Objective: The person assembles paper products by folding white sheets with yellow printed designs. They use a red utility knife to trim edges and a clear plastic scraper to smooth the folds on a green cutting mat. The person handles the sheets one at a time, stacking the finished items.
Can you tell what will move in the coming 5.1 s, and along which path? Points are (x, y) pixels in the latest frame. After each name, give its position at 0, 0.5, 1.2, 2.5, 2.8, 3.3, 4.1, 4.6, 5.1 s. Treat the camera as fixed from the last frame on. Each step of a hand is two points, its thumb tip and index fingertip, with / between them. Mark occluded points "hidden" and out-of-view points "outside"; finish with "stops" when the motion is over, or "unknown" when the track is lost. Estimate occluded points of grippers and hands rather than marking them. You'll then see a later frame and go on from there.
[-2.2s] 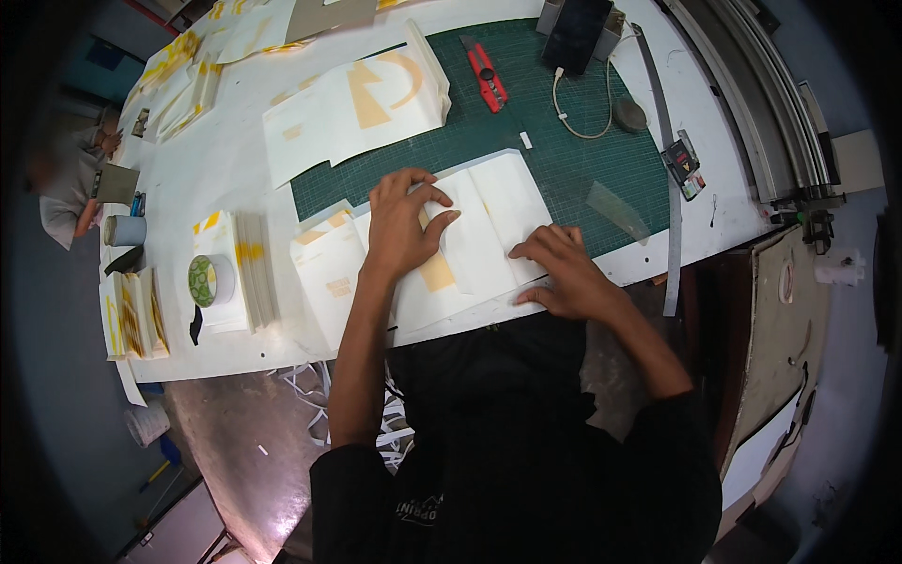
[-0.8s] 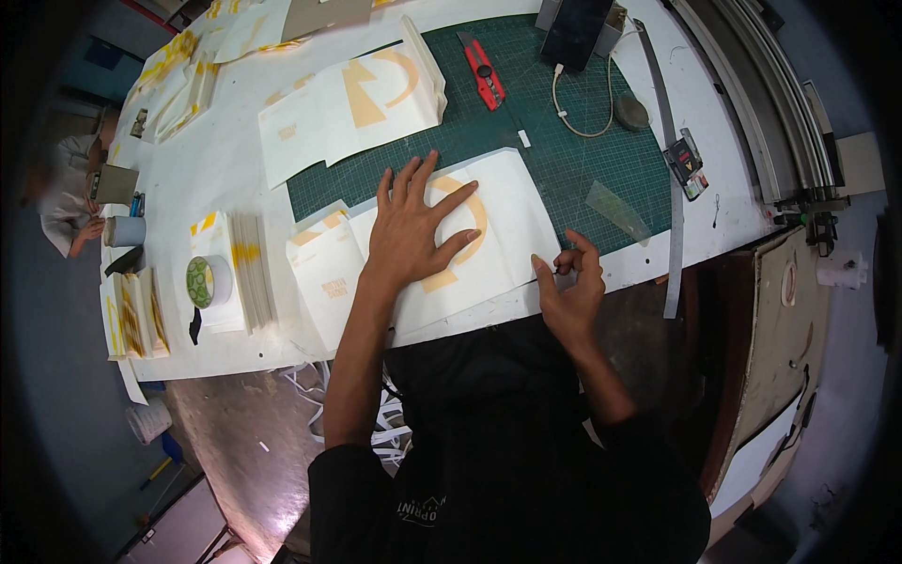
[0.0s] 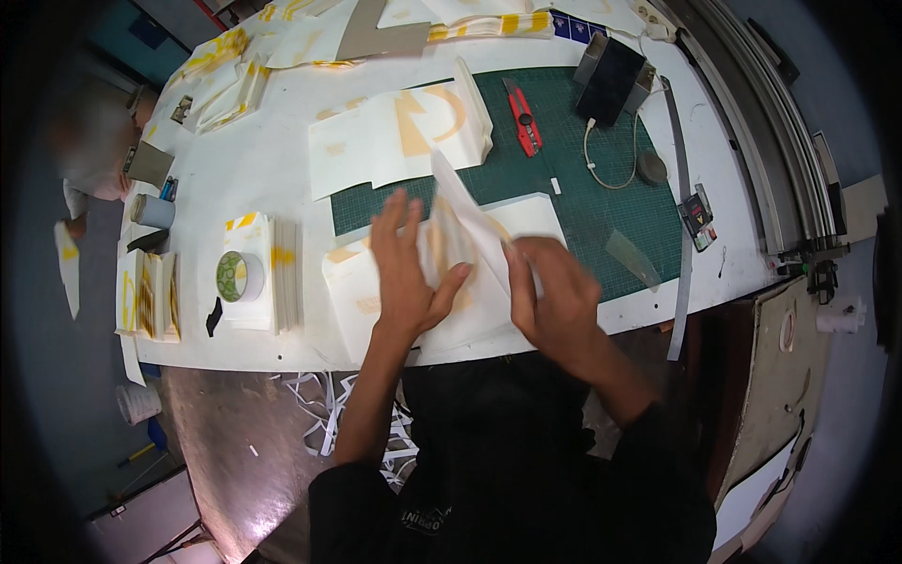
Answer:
white paper sheet with yellow print: (468, 233) (426, 132) stops
white paper sheet with yellow print: (519, 226) (519, 226) (486, 270) stops
left hand: (466, 265)/(416, 203) (456, 252)/(419, 207) (479, 252)/(469, 223) unknown
right hand: (513, 251)/(514, 243) (485, 114)/(493, 107) (529, 228)/(524, 202) (526, 223)/(527, 202) (526, 215)/(525, 199) (536, 237)/(538, 220) (487, 318)/(492, 284) (494, 249)/(491, 224) (490, 248)/(492, 217)

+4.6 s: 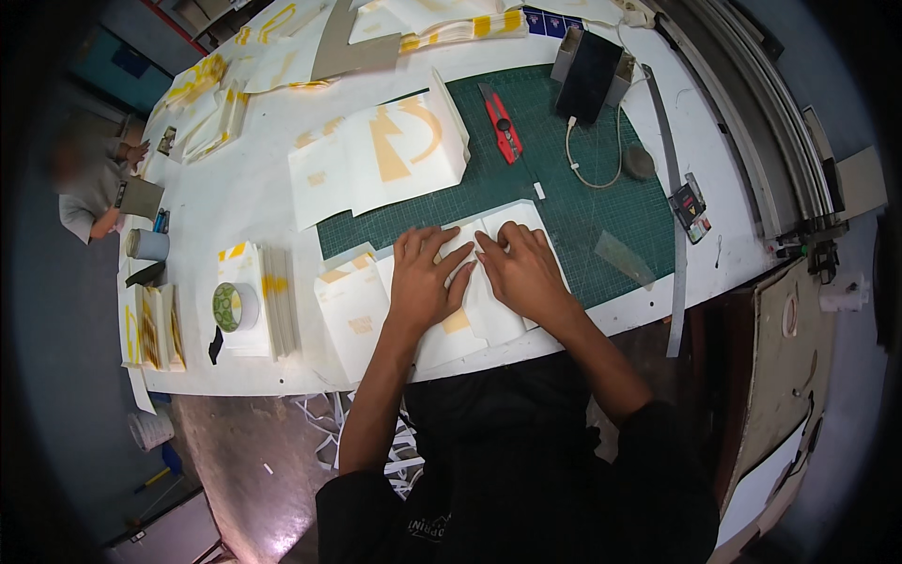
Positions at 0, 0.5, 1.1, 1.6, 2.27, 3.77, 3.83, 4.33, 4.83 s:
right hand: (485, 259)/(481, 235) (481, 259)/(481, 228) (484, 257)/(484, 225) (487, 255)/(486, 226) (501, 270)/(503, 236) (543, 294)/(563, 275) (546, 293)/(567, 275) stops

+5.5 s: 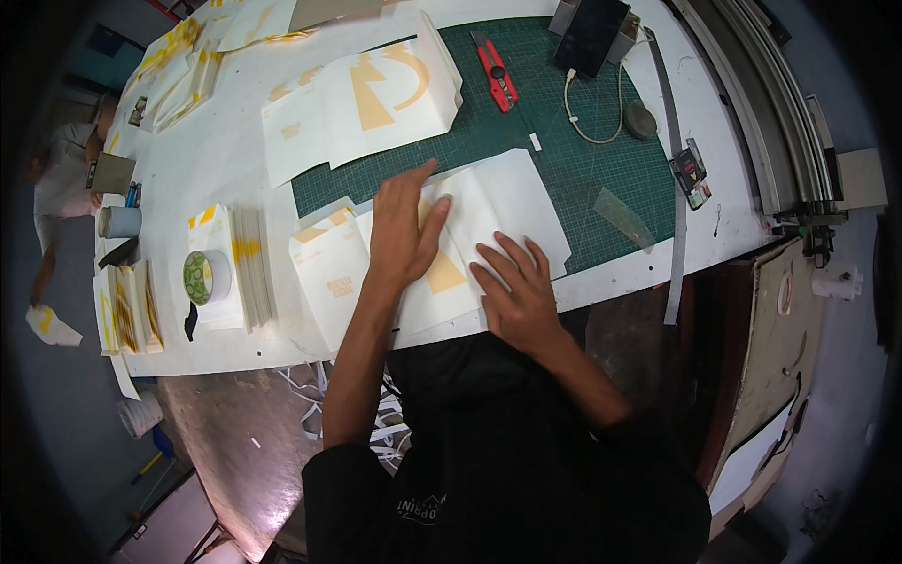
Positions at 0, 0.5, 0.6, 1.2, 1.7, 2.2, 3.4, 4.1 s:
left hand: (450, 202)/(446, 173) (455, 214)/(455, 190) (455, 213)/(456, 190) (454, 213)/(455, 188) (457, 213)/(450, 175) (454, 214)/(444, 169) (438, 205)/(421, 172) (435, 205)/(434, 187)
right hand: (485, 290)/(478, 268) (477, 225)/(474, 200) (476, 216)/(473, 190) (474, 212)/(472, 179) (477, 211)/(474, 178) (470, 214)/(472, 180) (498, 285)/(475, 265) (478, 294)/(478, 259)

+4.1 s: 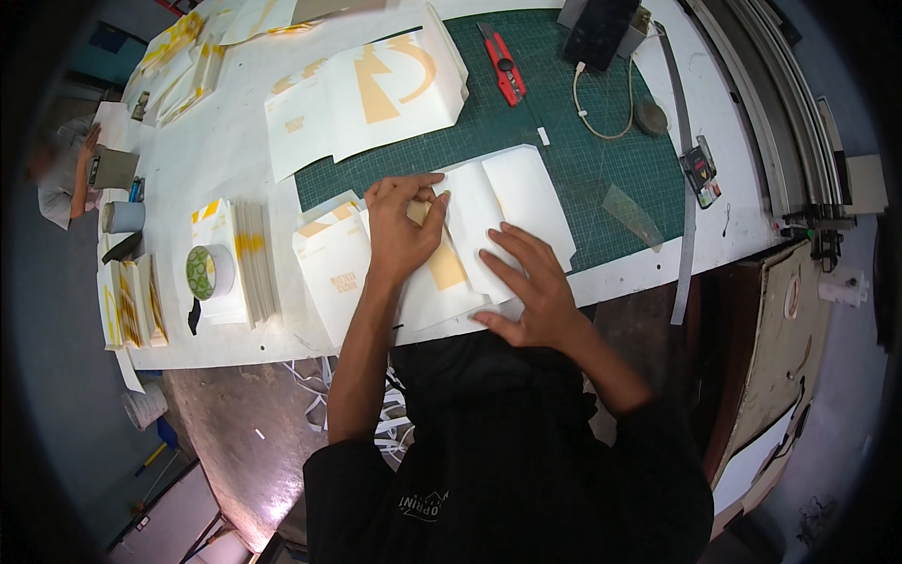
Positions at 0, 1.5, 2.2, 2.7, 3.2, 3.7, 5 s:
clear plastic scraper: (633, 216) (633, 216) (633, 216) (633, 216) (633, 216) (633, 216) (506, 250)
right hand: (484, 290)/(485, 255) (468, 207)/(475, 172) (479, 203)/(488, 166) (476, 203)/(483, 170) (478, 205)/(485, 170) (478, 177)/(480, 158) (515, 252)/(518, 234)

